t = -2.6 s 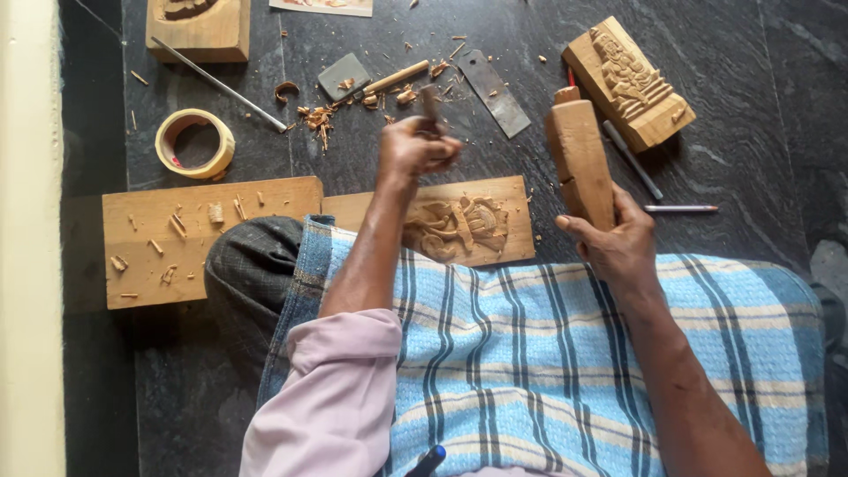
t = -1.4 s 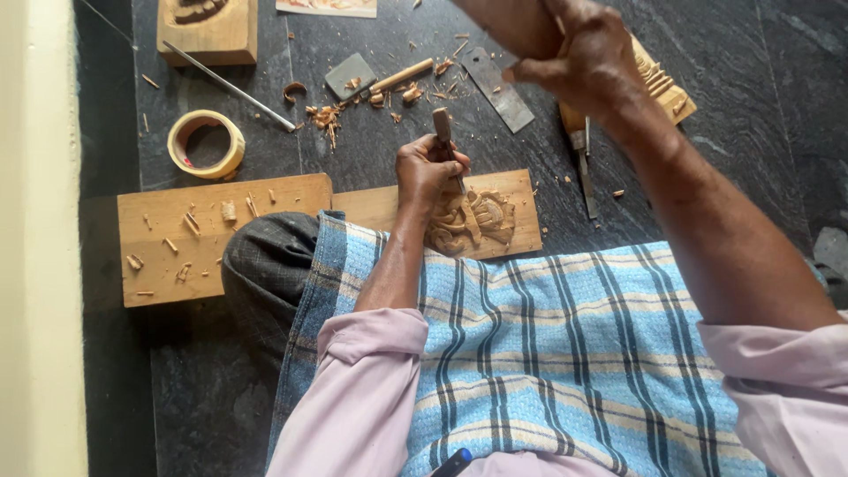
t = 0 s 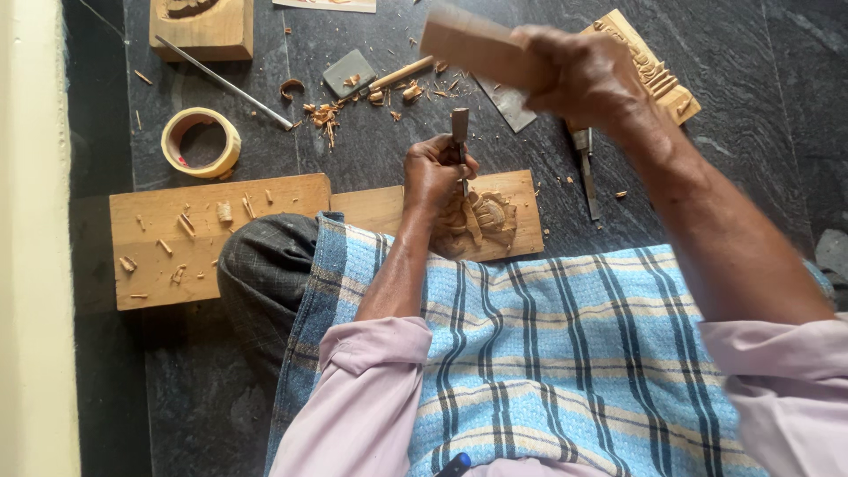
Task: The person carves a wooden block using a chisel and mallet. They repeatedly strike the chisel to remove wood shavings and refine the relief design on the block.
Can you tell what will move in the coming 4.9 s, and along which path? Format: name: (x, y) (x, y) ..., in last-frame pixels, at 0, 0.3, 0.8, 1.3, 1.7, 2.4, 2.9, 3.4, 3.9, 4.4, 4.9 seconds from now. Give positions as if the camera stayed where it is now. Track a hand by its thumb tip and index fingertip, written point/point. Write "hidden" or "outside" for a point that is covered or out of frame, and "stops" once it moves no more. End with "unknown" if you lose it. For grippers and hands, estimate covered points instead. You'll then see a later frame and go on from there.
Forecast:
wooden block mallet: (497, 56) (508, 45) (498, 63) (489, 78) (556, 45) (504, 25) (449, 93) (430, 78) (439, 126) (424, 108) (428, 118)
small metal carving chisel: (461, 150) (461, 152) (462, 154) (468, 153) (457, 140) (456, 156) (442, 159) (436, 171) (436, 178) (435, 183) (435, 186)
left hand: (469, 166)/(470, 154) (471, 168)/(470, 155) (468, 171)/(469, 155) (473, 169)/(475, 157) (467, 156)/(467, 139) (467, 171)/(467, 156) (459, 177)/(456, 166) (457, 181)/(449, 171) (461, 183)/(454, 175) (445, 176)/(439, 170) (448, 178)/(456, 183)
right hand: (532, 100)/(517, 45) (535, 95)/(519, 42) (534, 101)/(522, 50) (523, 99)/(509, 45) (564, 104)/(585, 25) (526, 82)/(533, 18) (484, 83)/(456, 58) (466, 108)/(444, 46) (466, 104)/(449, 91) (456, 108)/(424, 82) (459, 112)/(435, 100)

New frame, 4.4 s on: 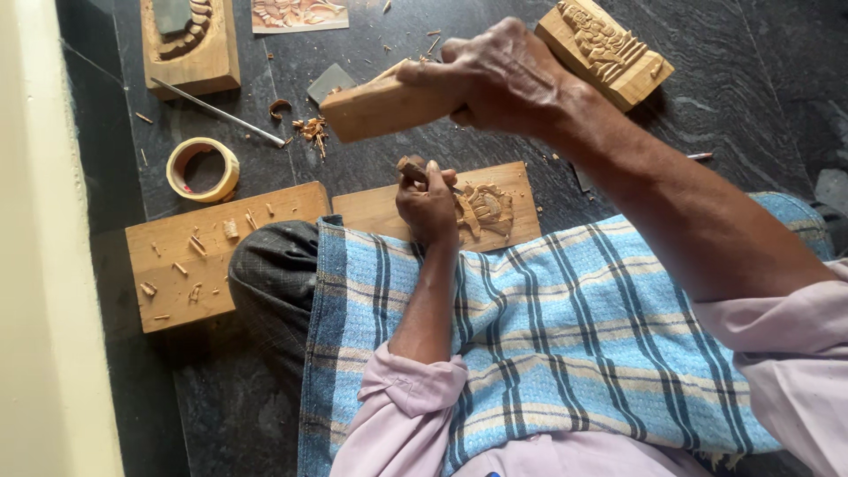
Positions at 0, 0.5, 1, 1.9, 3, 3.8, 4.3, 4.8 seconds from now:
wooden block mallet: (400, 101) (406, 111) (413, 124) (459, 45) (587, 84) (567, 62) (554, 74) (579, 57)
small metal carving chisel: (425, 175) (426, 177) (424, 177) (432, 159) (463, 135) (484, 139) (487, 140) (490, 135)
left hand: (434, 167)/(428, 162) (437, 168)/(445, 172) (438, 169)/(448, 170) (438, 149)/(442, 149) (468, 148)/(470, 132) (482, 151)/(491, 137) stops
right hand: (430, 98)/(396, 77) (433, 101)/(410, 93) (437, 98)/(413, 92) (490, 80)/(487, 28) (587, 145)/(614, 85) (569, 124)/(594, 60) (565, 130)/(584, 66) (582, 115)/(608, 57)

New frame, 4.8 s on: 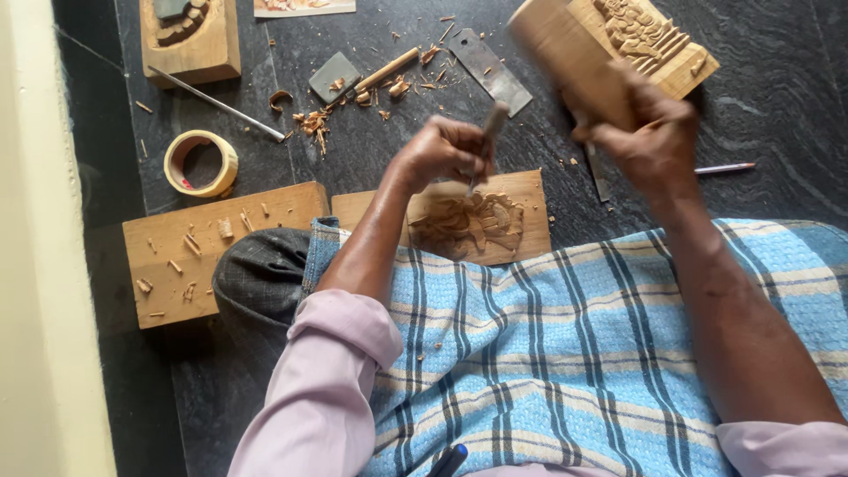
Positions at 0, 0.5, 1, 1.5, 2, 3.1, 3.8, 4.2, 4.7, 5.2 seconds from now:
wooden block mallet: (578, 65) (593, 63) (579, 72) (545, 99) (550, 99) (567, 85) (562, 96) (579, 90) (566, 91) (542, 114)
left hand: (479, 159)/(490, 146) (473, 164)/(485, 148) (473, 164)/(485, 148) (474, 168)/(487, 157) (472, 172)/(486, 163) (464, 166)/(475, 157) (470, 175)/(484, 165) (468, 155)/(482, 144) (467, 167)/(477, 154) (467, 173)/(479, 159)
right hand: (580, 129)/(610, 65) (584, 127)/(624, 59) (571, 135)/(609, 67) (556, 153)/(582, 86) (556, 157)/(579, 94) (565, 148)/(602, 84) (556, 165)/(589, 104) (567, 152)/(607, 88) (560, 156)/(597, 90) (554, 165)/(581, 102)

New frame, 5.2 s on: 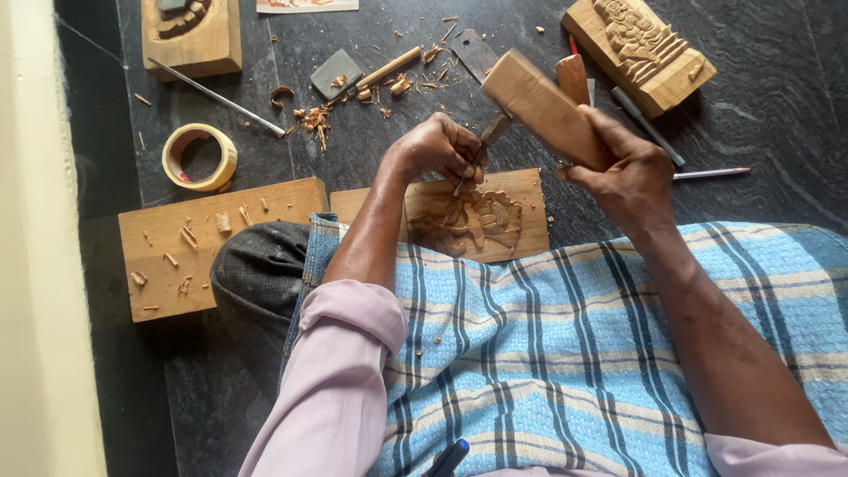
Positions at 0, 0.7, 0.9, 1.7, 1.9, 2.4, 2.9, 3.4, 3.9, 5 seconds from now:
wooden block mallet: (549, 113) (587, 78) (577, 83) (547, 101) (546, 107) (570, 88) (545, 106) (552, 95) (662, 73) (506, 20)
small metal carving chisel: (480, 154) (473, 140) (469, 143) (475, 153) (476, 155) (473, 149) (475, 152) (478, 153) (458, 126) (440, 157)
left hand: (470, 171)/(483, 158) (467, 158)/(477, 144) (465, 163)/(474, 146) (466, 173)/(478, 161) (467, 174)/(480, 162) (467, 169)/(477, 159) (468, 170)/(480, 158) (467, 175)/(480, 161) (463, 146)/(466, 133) (452, 172)/(452, 163)
right hand: (559, 165)/(588, 101) (575, 145)/(620, 83) (568, 149)/(606, 84) (554, 159)/(582, 97) (556, 160)/(586, 97) (564, 152)/(602, 87) (555, 161)/(584, 98) (555, 160)/(584, 100) (614, 121)/(628, 106) (526, 90)/(538, 12)

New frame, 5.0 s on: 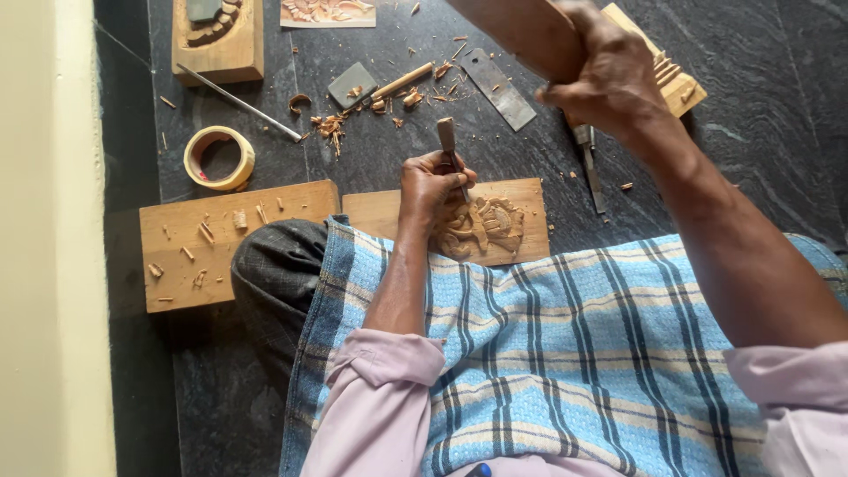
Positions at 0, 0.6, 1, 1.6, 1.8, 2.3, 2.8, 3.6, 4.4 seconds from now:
wooden block mallet: (527, 27) (476, 63) (477, 98) (477, 60) (476, 76) (469, 73) (525, 68) (545, 40) (483, 96)
small metal carving chisel: (453, 158) (457, 159) (457, 163) (459, 163) (456, 165) (455, 166) (465, 145) (457, 158) (461, 162)
right hand: (543, 95)/(558, 20) (503, 107)/(487, 53) (507, 107)/(492, 65) (505, 112)/(489, 56) (507, 110)/(490, 60) (501, 117)/(479, 64) (539, 108)/(541, 49) (552, 102)/(577, 29) (510, 101)/(499, 66)

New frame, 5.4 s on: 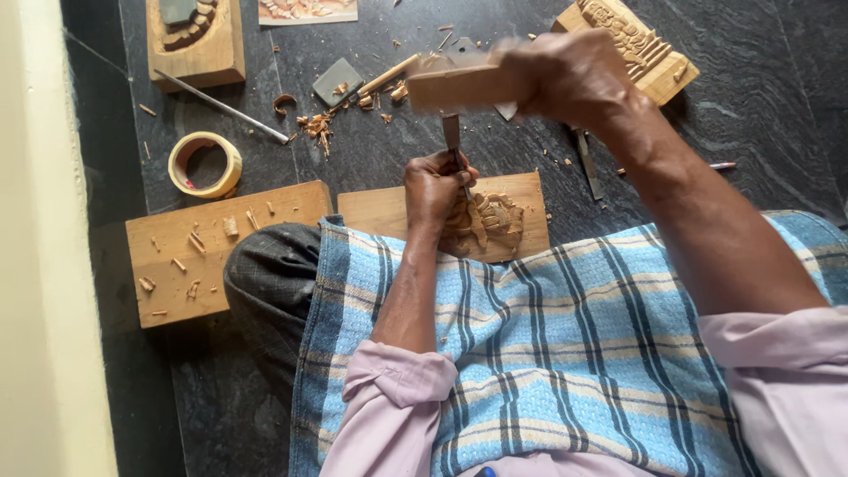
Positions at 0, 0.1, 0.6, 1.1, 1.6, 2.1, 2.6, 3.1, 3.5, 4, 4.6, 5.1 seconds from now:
wooden block mallet: (477, 86) (482, 61) (491, 73) (606, 60) (542, 42) (500, 72) (564, 86) (623, 65) (584, 54) (618, 106) (624, 145) (602, 156)
small metal carving chisel: (457, 155) (455, 155) (473, 158) (448, 139) (465, 148) (472, 155) (490, 151) (462, 144) (464, 139) (447, 183) (464, 186) (486, 189)
left hand: (468, 170)/(471, 163) (469, 169)/(469, 162) (478, 174)/(481, 168) (463, 154)/(465, 145) (476, 163)/(479, 155) (478, 167)/(480, 162) (495, 169)/(497, 162) (470, 159)/(472, 150) (476, 154)/(477, 146) (474, 178)/(459, 188) (483, 182)/(482, 188) (481, 178)/(487, 187)
right hand: (506, 90)/(495, 51) (507, 94)/(500, 42) (519, 92)/(516, 52) (592, 120)/(637, 49) (543, 101)/(577, 25) (531, 79)/(525, 40) (574, 131)/(594, 74) (604, 122)/(643, 81) (569, 119)/(608, 66) (601, 185)/(646, 133) (604, 213)/(647, 165) (595, 201)/(652, 169)

